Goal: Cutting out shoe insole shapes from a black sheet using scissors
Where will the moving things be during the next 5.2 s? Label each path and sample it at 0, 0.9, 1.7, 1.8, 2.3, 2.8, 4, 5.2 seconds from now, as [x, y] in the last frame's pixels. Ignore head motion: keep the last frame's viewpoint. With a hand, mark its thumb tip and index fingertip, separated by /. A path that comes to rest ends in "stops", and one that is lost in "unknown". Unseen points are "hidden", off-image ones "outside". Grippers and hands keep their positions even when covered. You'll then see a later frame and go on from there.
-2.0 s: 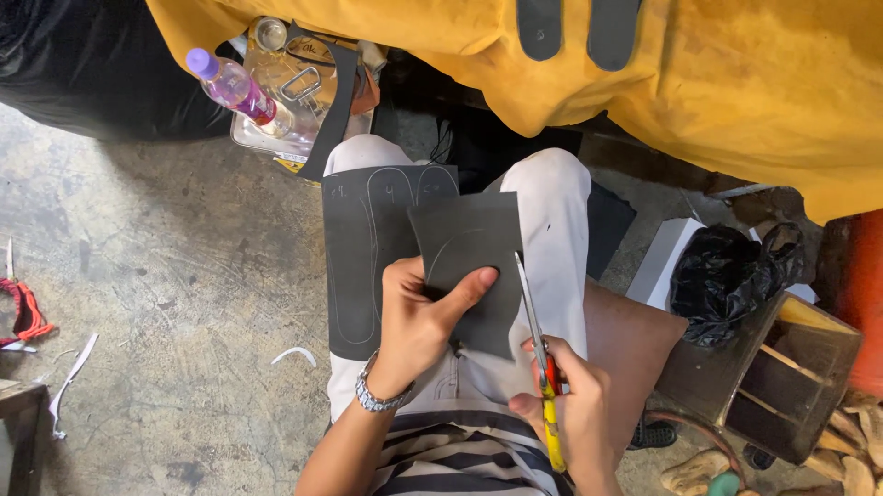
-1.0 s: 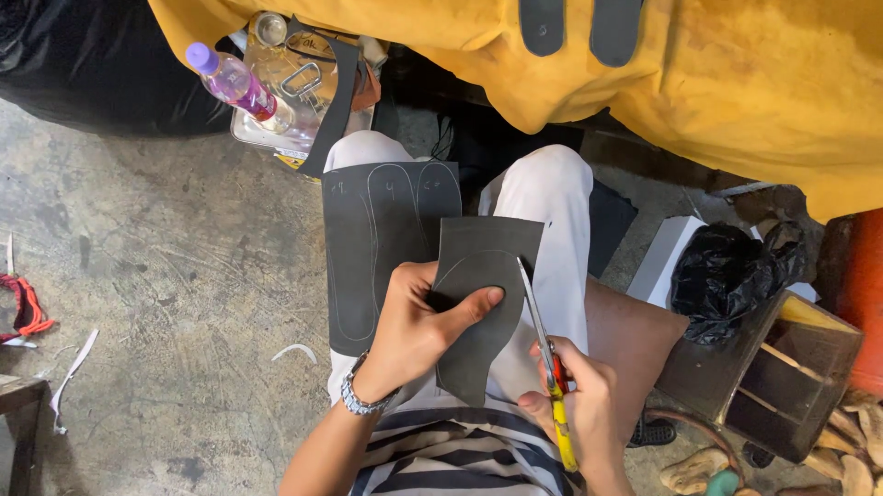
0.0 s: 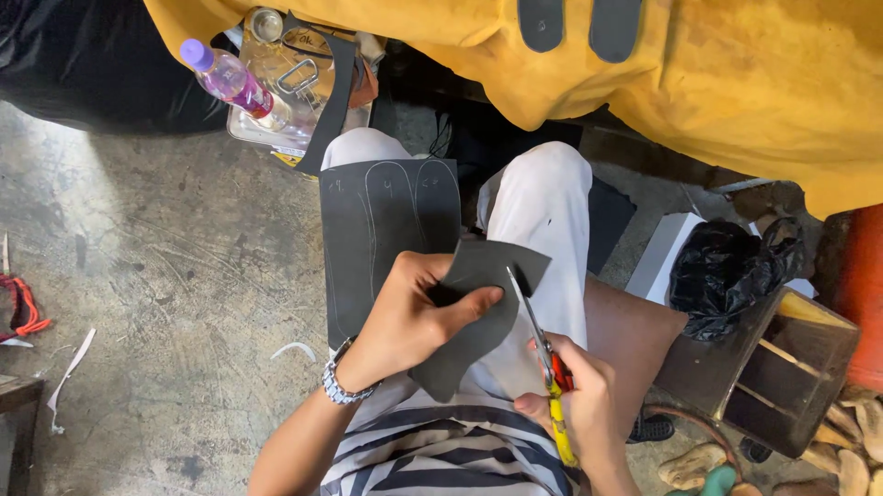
scissors with red and yellow handles: [546, 358] [553, 360] [536, 362] [533, 362] [539, 366] [544, 371] [550, 377] [557, 376]
black insole piece: [472, 314] [464, 321] [442, 324] [417, 334] [396, 355] [395, 348] [385, 333] [387, 259]
left hand: [502, 292]/[470, 313] [508, 305]/[463, 321] [493, 372]/[493, 383] [480, 329]/[502, 357] [490, 315]/[494, 355] [483, 335]/[492, 325] [494, 343]/[501, 325] [500, 318]/[473, 355]
right hand: [515, 402]/[531, 349] [526, 403]/[542, 351] [505, 397]/[523, 343] [501, 398]/[520, 347] [516, 409]/[525, 353] [518, 413]/[525, 359] [527, 413]/[530, 359] [530, 408]/[544, 366]

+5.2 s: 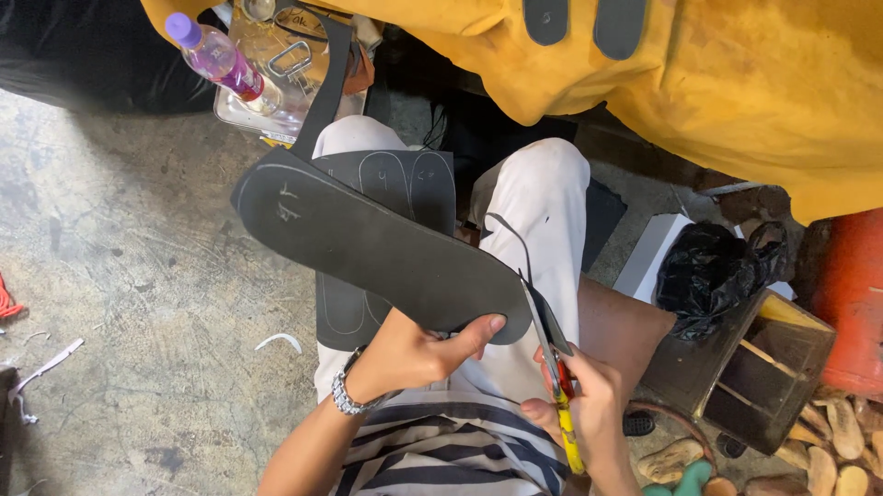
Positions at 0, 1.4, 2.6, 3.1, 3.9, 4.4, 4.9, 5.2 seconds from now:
scissors with red and yellow handles: [553, 375] [546, 377] [549, 367] [541, 367] [542, 362] [541, 362] [543, 355] [543, 352]
black insole piece: [386, 254] [410, 241] [448, 244] [445, 272] [469, 280] [465, 279] [480, 287] [477, 285]
left hand: [502, 317]/[473, 354] [502, 313]/[494, 302] [478, 295]/[448, 317] [478, 288]/[419, 322] [498, 299]/[446, 330] [497, 298]/[451, 327] [510, 310]/[462, 333] [509, 310]/[471, 333]
right hand: [527, 407]/[539, 365] [520, 409]/[530, 358] [523, 403]/[541, 355] [514, 400]/[528, 356] [509, 392]/[529, 336] [507, 393]/[531, 340] [508, 384]/[532, 341] [506, 385]/[531, 330]

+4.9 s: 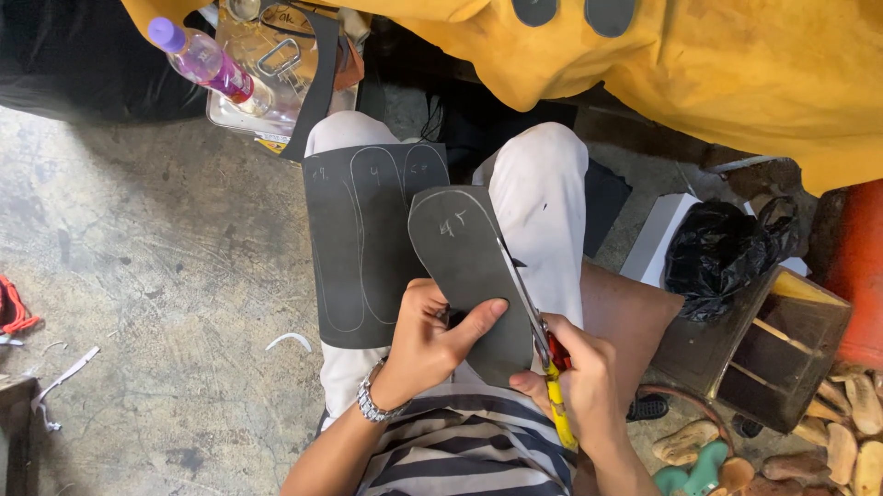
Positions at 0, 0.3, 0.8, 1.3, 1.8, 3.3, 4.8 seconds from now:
black insole piece: [472, 280] [469, 278] [484, 282] [492, 303] [488, 307] [457, 338] [383, 376]
left hand: [504, 302]/[456, 327] [503, 301]/[466, 326] [511, 307]/[483, 324] [493, 270]/[495, 269] [493, 269]/[490, 280] [495, 302]/[465, 325] [483, 330]/[502, 335]
right hand: [507, 376]/[532, 331] [505, 377]/[530, 320] [514, 373]/[537, 324] [506, 378]/[529, 312] [509, 376]/[537, 325] [510, 395]/[535, 323] [495, 404]/[522, 330]

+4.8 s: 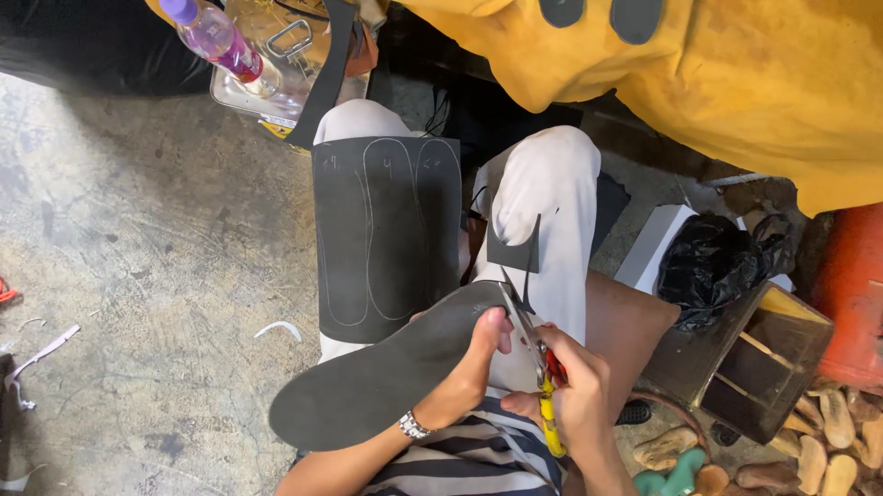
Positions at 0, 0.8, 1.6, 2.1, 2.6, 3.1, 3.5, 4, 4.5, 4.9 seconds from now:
scissors with red and yellow handles: [538, 358] [551, 358] [547, 358] [567, 314] [566, 272] [578, 257] [579, 256] [586, 260] [543, 259] [475, 232]
black insole piece: [389, 372] [381, 356] [369, 315] [409, 245] [500, 188] outside outside outside stops
black sheet with traced insole outlines: [388, 237] [388, 237] [388, 237] [388, 237] [388, 237] [388, 237] [388, 237] [388, 237] [388, 235] [390, 257]
left hand: [494, 331]/[511, 337] [513, 313]/[497, 362] [507, 314]/[500, 359] [511, 316]/[508, 315] [521, 247]/[524, 254] outside outside [444, 204]/[433, 173] [335, 315]/[295, 310] [325, 344]/[297, 341]
right hand: [502, 406]/[530, 333] [516, 407]/[542, 334] [511, 405]/[537, 334] [541, 334]/[535, 324] [541, 281]/[539, 293] [564, 257]/[544, 261] [568, 256]/[544, 260] [584, 262]/[553, 256] [538, 246]/[512, 240] [453, 224]/[453, 234]

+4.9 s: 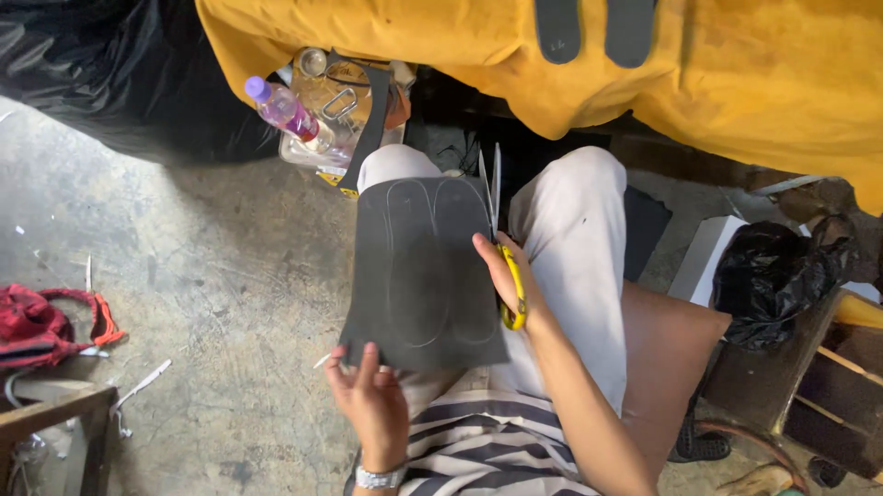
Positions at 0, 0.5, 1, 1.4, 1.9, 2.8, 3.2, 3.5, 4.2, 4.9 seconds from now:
scissors with red and yellow handles: [498, 242] [601, 208] [704, 279] [608, 449] [590, 406] [584, 399] [585, 386] [586, 376] [589, 367] [596, 369]
black sheet with traced insole outlines: [425, 273] [473, 246] [482, 252] [479, 255] [480, 248] [484, 250] [485, 251] [487, 252] [485, 258] [489, 259]
left hand: [368, 347]/[345, 345] [470, 356]/[459, 368] [526, 313]/[541, 343] [541, 329]/[536, 312] [543, 310]/[526, 297] [554, 319]/[557, 345] [556, 318]/[559, 355] [560, 321]/[557, 354] [556, 326]/[558, 358] [560, 332]/[559, 367]
right hand: [476, 235]/[479, 246] [562, 231]/[578, 218] [654, 287]/[664, 275] [611, 476]/[587, 458] [588, 412]/[570, 417] [580, 404]/[562, 411] [578, 392]/[562, 399] [580, 381]/[564, 381] [581, 368]/[564, 372] [582, 372]/[581, 384]

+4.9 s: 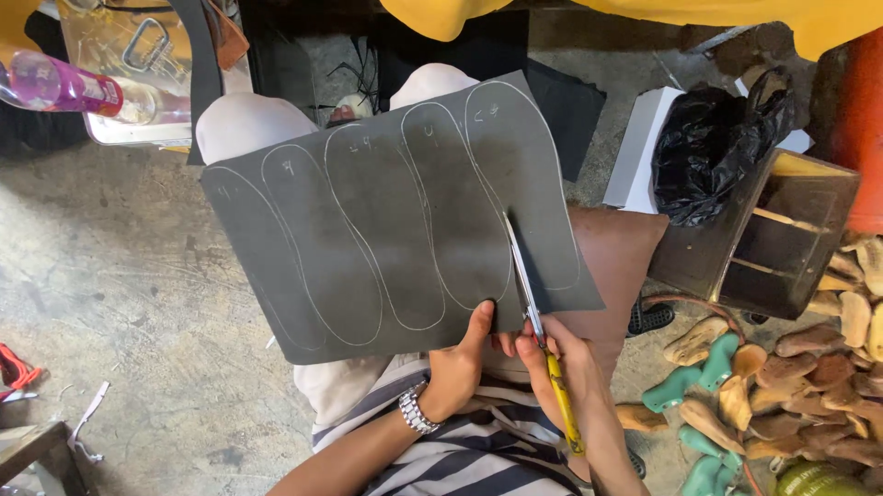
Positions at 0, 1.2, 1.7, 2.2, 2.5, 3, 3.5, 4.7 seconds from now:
scissors with red and yellow handles: [537, 328] [543, 311] [544, 306] [546, 300] [545, 297] [543, 290] [539, 288] [523, 272]
black sheet with traced insole outlines: [400, 223] [398, 233] [397, 238] [396, 236] [398, 238] [400, 240] [400, 242] [387, 218]
left hand: [490, 303]/[494, 342] [495, 309]/[504, 363] [494, 314]/[498, 371] [493, 317]/[499, 371] [493, 317]/[495, 372] [496, 321]/[496, 371] [497, 323]/[496, 376] [457, 128]/[443, 132]
right hand: [520, 339]/[524, 343] [529, 324]/[530, 331] [529, 321]/[526, 325] [531, 319]/[534, 325] [531, 318]/[530, 316] [525, 309]/[529, 315] [520, 304]/[528, 316] [499, 292]/[515, 284]

